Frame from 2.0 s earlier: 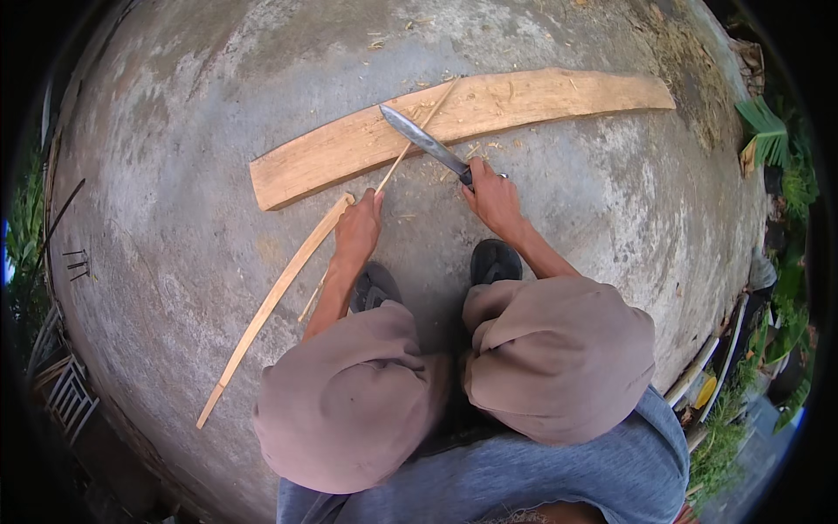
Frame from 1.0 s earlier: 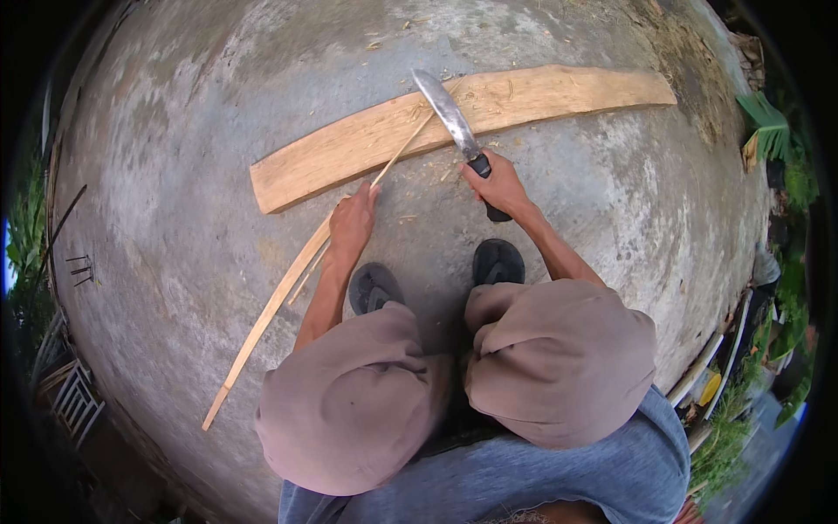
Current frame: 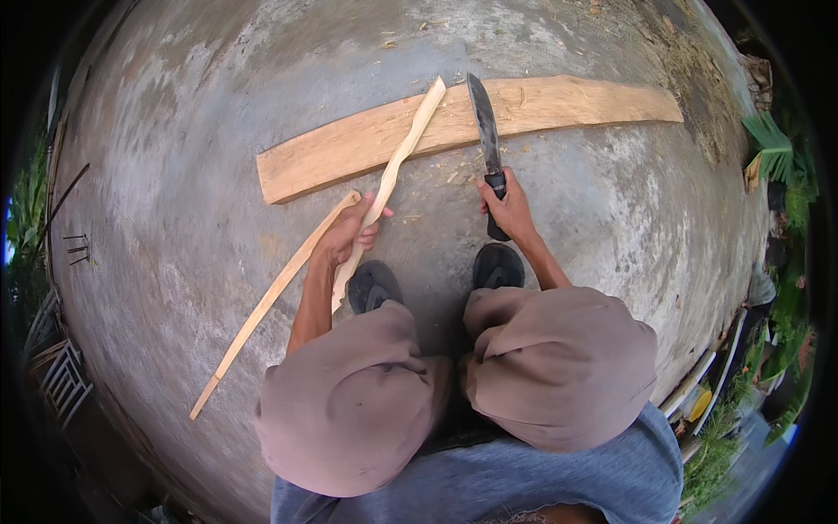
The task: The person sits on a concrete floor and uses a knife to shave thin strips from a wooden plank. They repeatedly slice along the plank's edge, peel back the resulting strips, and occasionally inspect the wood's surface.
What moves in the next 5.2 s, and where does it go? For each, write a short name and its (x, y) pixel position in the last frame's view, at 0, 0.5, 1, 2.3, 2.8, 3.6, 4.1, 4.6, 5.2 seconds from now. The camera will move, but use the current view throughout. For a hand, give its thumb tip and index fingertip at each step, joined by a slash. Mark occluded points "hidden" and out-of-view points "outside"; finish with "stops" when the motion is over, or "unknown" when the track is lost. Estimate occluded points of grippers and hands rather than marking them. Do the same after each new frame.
large knife with black handle: (490, 148) (487, 144) (469, 143) (467, 143) (499, 139) (488, 136) (489, 142) (466, 140) (452, 138)
wavy carved wooden stick: (385, 190) (366, 183) (344, 194) (349, 207) (361, 163) (374, 121) (379, 178) (365, 188) (375, 202)
left hand: (374, 195)/(389, 216) (367, 190)/(355, 176) (366, 208)/(351, 185) (292, 276)/(268, 254) (305, 261)/(298, 260) (353, 218)/(376, 230) (307, 270)/(319, 292) (359, 198)/(349, 199) (379, 206)/(367, 226)
right hand: (478, 181)/(485, 182) (491, 182)/(510, 173) (473, 181)/(486, 171) (474, 179)/(479, 176) (492, 177)/(494, 177) (484, 175)/(490, 176) (485, 178)/(489, 179) (471, 178)/(480, 178) (464, 177)/(476, 177)

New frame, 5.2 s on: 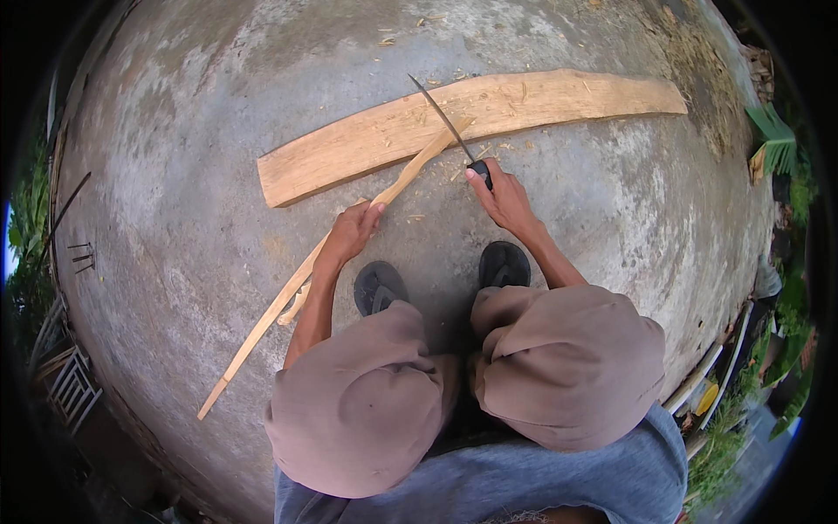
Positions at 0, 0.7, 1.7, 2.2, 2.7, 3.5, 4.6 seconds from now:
large knife with black handle: (454, 135) (437, 126) (447, 132) (445, 137) (444, 139) (425, 128) (441, 128)
left hand: (382, 206)/(371, 226) (382, 196)/(371, 208) (387, 194)/(377, 218) (386, 192)/(374, 215) (385, 190)/(372, 213) (389, 194)/(379, 201) (390, 199)/(382, 199)
right hand: (468, 175)/(480, 174) (460, 163)/(478, 156) (452, 150)/(462, 160) (452, 160)/(462, 170) (453, 166)/(466, 172) (460, 172)/(480, 162) (465, 169)/(487, 164)

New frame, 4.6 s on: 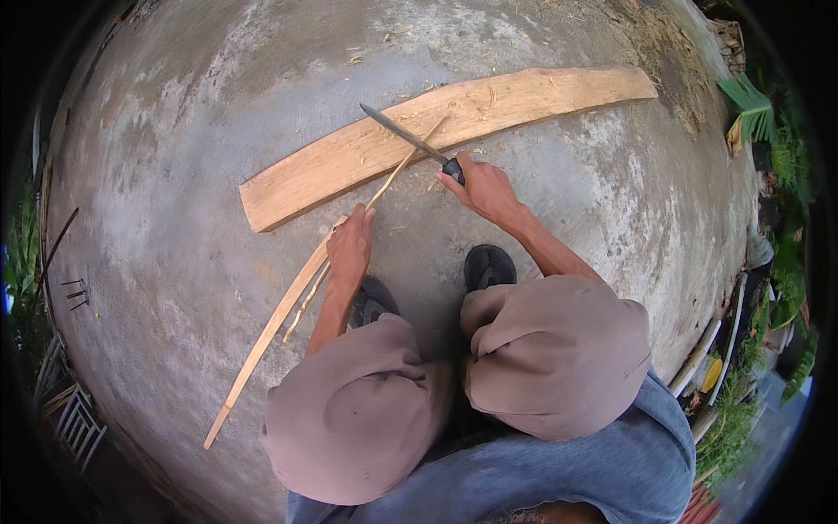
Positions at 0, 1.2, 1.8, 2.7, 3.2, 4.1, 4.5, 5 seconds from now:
large knife with black handle: (415, 141) (455, 135) (478, 112) (480, 102) (413, 126) (406, 149) (387, 157) (426, 144)
right hand: (442, 179)/(463, 172) (449, 158)/(460, 172) (458, 139)/(466, 154) (454, 140)/(465, 154) (441, 173)/(457, 159) (446, 189)/(454, 168) (443, 188)/(454, 170) (458, 183)/(472, 168)

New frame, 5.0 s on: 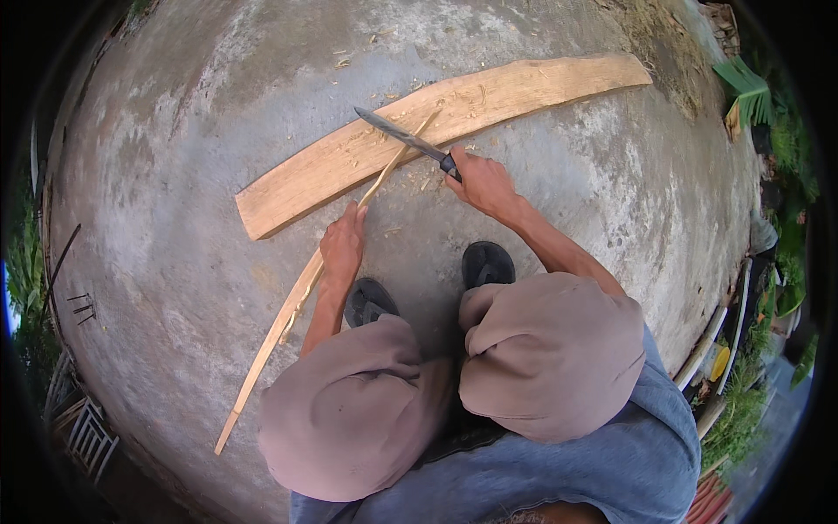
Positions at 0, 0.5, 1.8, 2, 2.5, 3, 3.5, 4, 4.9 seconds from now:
large knife with black handle: (412, 140) (409, 144) (436, 134) (451, 112) (448, 118) (408, 134) (390, 157) (416, 141) (477, 92)
right hand: (448, 177)/(460, 161) (442, 177)/(452, 160) (437, 155)/(448, 169) (443, 138)/(451, 153) (442, 153)/(455, 151) (443, 178)/(453, 159) (440, 185)/(453, 167) (449, 179)/(460, 163) (457, 131)/(466, 138)

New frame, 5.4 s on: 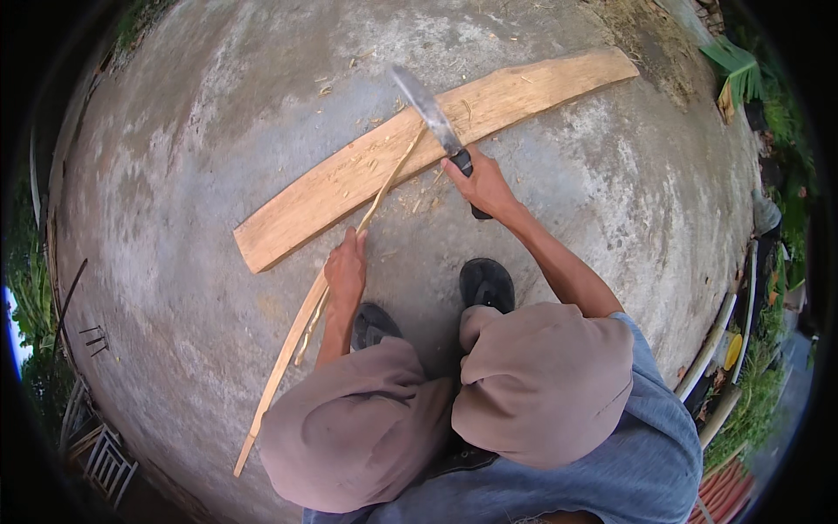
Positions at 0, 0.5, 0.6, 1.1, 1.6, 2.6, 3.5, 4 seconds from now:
large knife with black handle: (445, 135) (441, 134) (432, 159) (381, 166) (392, 164) (381, 185) (461, 115) (444, 124)
right hand: (441, 166)/(456, 171) (441, 165)/(454, 171) (433, 182)/(449, 188) (431, 200)/(438, 175) (441, 199)/(442, 179) (444, 198)/(449, 179) (448, 153)/(457, 157) (439, 161)/(454, 160)

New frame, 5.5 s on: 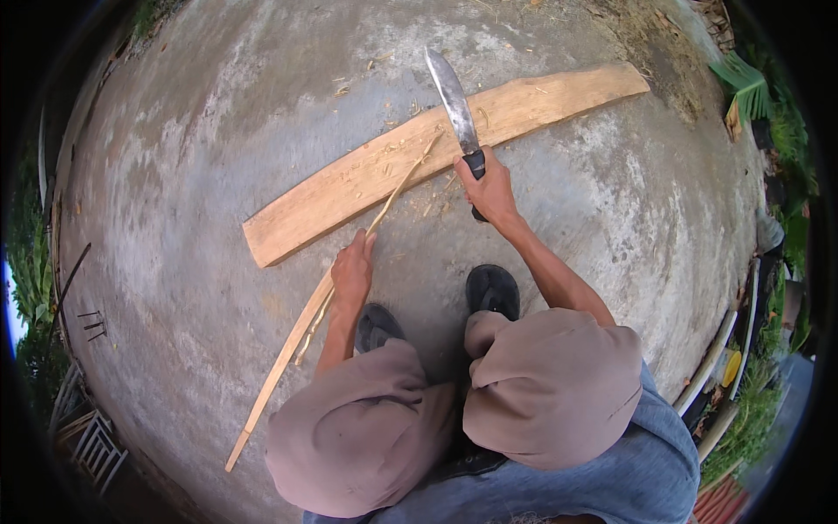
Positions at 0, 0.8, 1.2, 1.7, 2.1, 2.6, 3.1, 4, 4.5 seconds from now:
large knife with black handle: (463, 130) (439, 163) (442, 160) (442, 168) (416, 168) (407, 167) (401, 175) (461, 142) (451, 150)
right hand: (452, 170)/(466, 174) (450, 183)/(463, 186) (452, 184)/(465, 189) (445, 197)/(460, 202) (454, 207)/(462, 187) (455, 205)/(460, 186) (454, 204)/(457, 187) (458, 171)/(468, 175) (453, 179)/(463, 181)

